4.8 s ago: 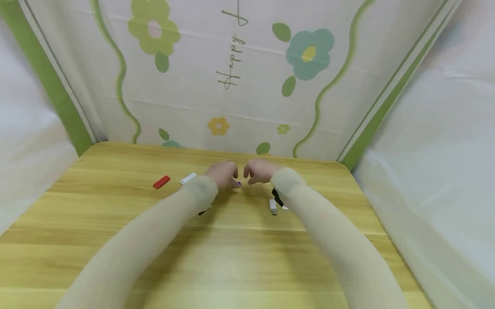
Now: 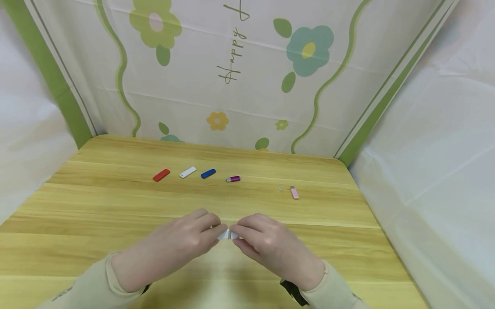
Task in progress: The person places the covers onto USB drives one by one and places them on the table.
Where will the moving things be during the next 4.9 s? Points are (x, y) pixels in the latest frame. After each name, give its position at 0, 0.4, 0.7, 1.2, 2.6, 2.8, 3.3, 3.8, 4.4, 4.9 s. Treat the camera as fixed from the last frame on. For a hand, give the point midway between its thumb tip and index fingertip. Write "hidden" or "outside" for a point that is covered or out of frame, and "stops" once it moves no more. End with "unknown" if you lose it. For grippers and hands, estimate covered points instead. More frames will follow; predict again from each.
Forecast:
white USB drive: (224, 234) (228, 233) (232, 232) (242, 208) (256, 182) (257, 184) (261, 183) (262, 185) (263, 186) (256, 188)
white USB cap: (234, 234) (234, 233) (237, 232) (250, 208) (261, 182) (261, 184) (264, 183) hidden hidden (263, 185)
left hand: (218, 233) (220, 231) (223, 229) (241, 214) (254, 187) (255, 187) (258, 184) (261, 185) stops
right hand: (231, 237) (231, 235) (237, 235) (249, 212) (261, 186) (262, 185) (265, 182) (265, 184) (265, 185) (283, 174)

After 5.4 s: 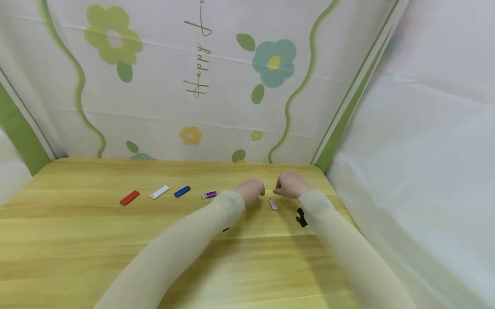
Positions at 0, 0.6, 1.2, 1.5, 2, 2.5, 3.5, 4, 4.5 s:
pink USB drive: (274, 204) (274, 203) (276, 201) (267, 200) (224, 225) (196, 243) (183, 250) (183, 256) (181, 248)
clear USB cap: hidden hidden hidden (239, 198) (206, 225) (183, 243) (180, 247) (184, 249) (181, 242)
left hand: (261, 200) (262, 203) (255, 203) (240, 203) (207, 231) (183, 250) (182, 255) (184, 254) (182, 247)
right hand: (276, 194) (276, 208) (277, 205) (265, 205) (224, 231) (196, 249) (187, 255) (187, 262) (186, 254)

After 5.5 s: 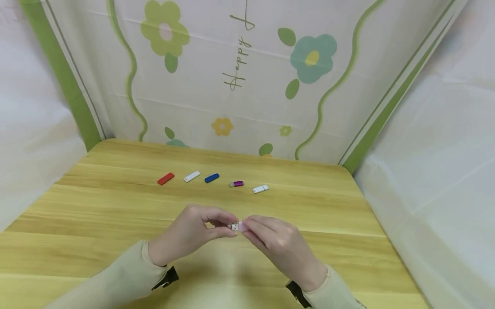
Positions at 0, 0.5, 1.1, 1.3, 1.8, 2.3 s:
pink USB drive: (243, 227) (248, 221) (263, 212) (274, 210) (287, 201) hidden
clear USB cap: (234, 227) (239, 221) (258, 212) (270, 210) hidden hidden
left hand: (236, 233) (242, 225) (262, 220) (273, 218) (284, 206) unknown
right hand: (241, 230) (246, 224) (262, 217) (274, 215) (287, 203) unknown

